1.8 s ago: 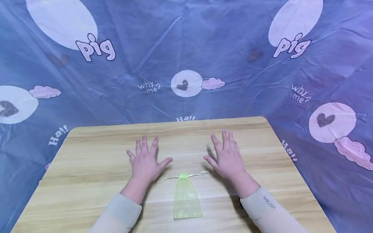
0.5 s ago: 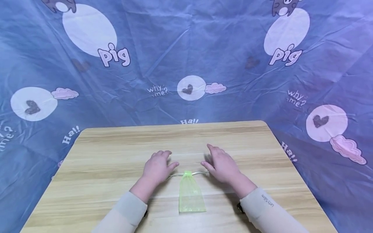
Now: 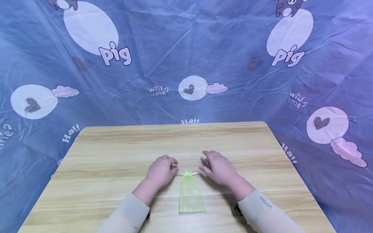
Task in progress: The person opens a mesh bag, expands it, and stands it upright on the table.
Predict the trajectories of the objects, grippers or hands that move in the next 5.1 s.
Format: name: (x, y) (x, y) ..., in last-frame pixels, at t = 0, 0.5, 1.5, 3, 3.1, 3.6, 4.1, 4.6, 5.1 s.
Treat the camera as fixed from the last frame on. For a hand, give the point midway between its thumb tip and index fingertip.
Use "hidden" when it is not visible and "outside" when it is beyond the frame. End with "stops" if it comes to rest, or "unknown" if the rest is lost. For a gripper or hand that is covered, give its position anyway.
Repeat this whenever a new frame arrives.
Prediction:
light green mesh drawstring bag: (191, 193) (191, 193) (190, 194) (193, 189) (194, 188) (192, 185) (194, 181) stops
left hand: (181, 168) (182, 170) (185, 177) (188, 172) (188, 171) (192, 169) (195, 171) (193, 167) (192, 169)
right hand: (205, 161) (201, 166) (198, 178) (201, 174) (201, 173) (201, 172) stops

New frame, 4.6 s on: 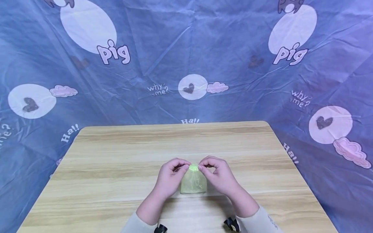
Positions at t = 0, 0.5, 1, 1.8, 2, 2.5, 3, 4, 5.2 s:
light green mesh drawstring bag: (194, 180) (194, 181) (195, 182) (190, 179) (190, 178) (186, 176) (185, 177) (184, 181) (190, 195)
left hand: (193, 168) (192, 169) (191, 169) (186, 166) (185, 165) (184, 164) (186, 165) (188, 165) (194, 186)
right hand: (201, 169) (200, 170) (201, 170) (201, 168) (201, 167) (198, 165) (193, 175) (194, 179) (196, 181)

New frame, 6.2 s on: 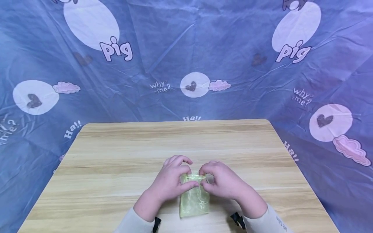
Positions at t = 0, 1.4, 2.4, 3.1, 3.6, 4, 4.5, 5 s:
light green mesh drawstring bag: (195, 196) (192, 192) (192, 193) (192, 195) (190, 194) (192, 189) (192, 192) (196, 191)
left hand: (197, 185) (194, 180) (191, 178) (189, 178) (188, 180) (194, 179) (198, 182) (201, 182)

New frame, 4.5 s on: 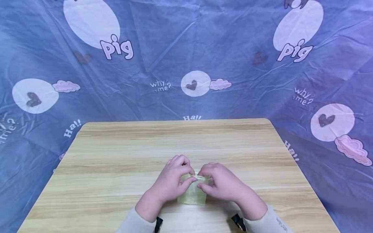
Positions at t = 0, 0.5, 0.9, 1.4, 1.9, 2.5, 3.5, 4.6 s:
light green mesh drawstring bag: (192, 190) (196, 189) (195, 183) (196, 179) (197, 178) (196, 177) (198, 179) (199, 178)
left hand: (198, 181) (201, 181) (197, 176) (192, 176) (190, 178) (187, 175) (197, 187) (196, 186)
right hand: (201, 186) (202, 185) (203, 187) (208, 181) (209, 179) (210, 178) (216, 185) (210, 182)

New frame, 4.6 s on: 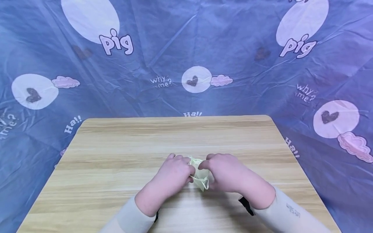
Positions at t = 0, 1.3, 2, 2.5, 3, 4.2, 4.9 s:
light green mesh drawstring bag: (199, 175) (200, 174) (202, 180) (201, 180) (203, 182) (200, 173) (196, 162)
left hand: (196, 183) (195, 177) (197, 181) (201, 180) (201, 182) (197, 169) (191, 157)
right hand: (210, 179) (216, 180) (217, 182) (215, 181) (215, 179) (208, 162) (208, 186)

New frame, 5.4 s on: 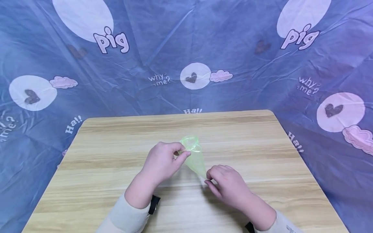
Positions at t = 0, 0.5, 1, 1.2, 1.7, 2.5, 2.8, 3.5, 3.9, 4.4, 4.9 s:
light green mesh drawstring bag: (195, 159) (197, 156) (216, 155) (212, 159) (207, 162) (203, 159) (201, 167) (204, 174) stops
left hand: (191, 156) (193, 151) (195, 164) (200, 172) (199, 173) (200, 172) (204, 175) (207, 177) (203, 164) (208, 166) (205, 167)
right hand: (211, 182) (213, 180) (216, 171) (218, 169) (217, 166) (208, 161) (206, 166) (210, 169) stops

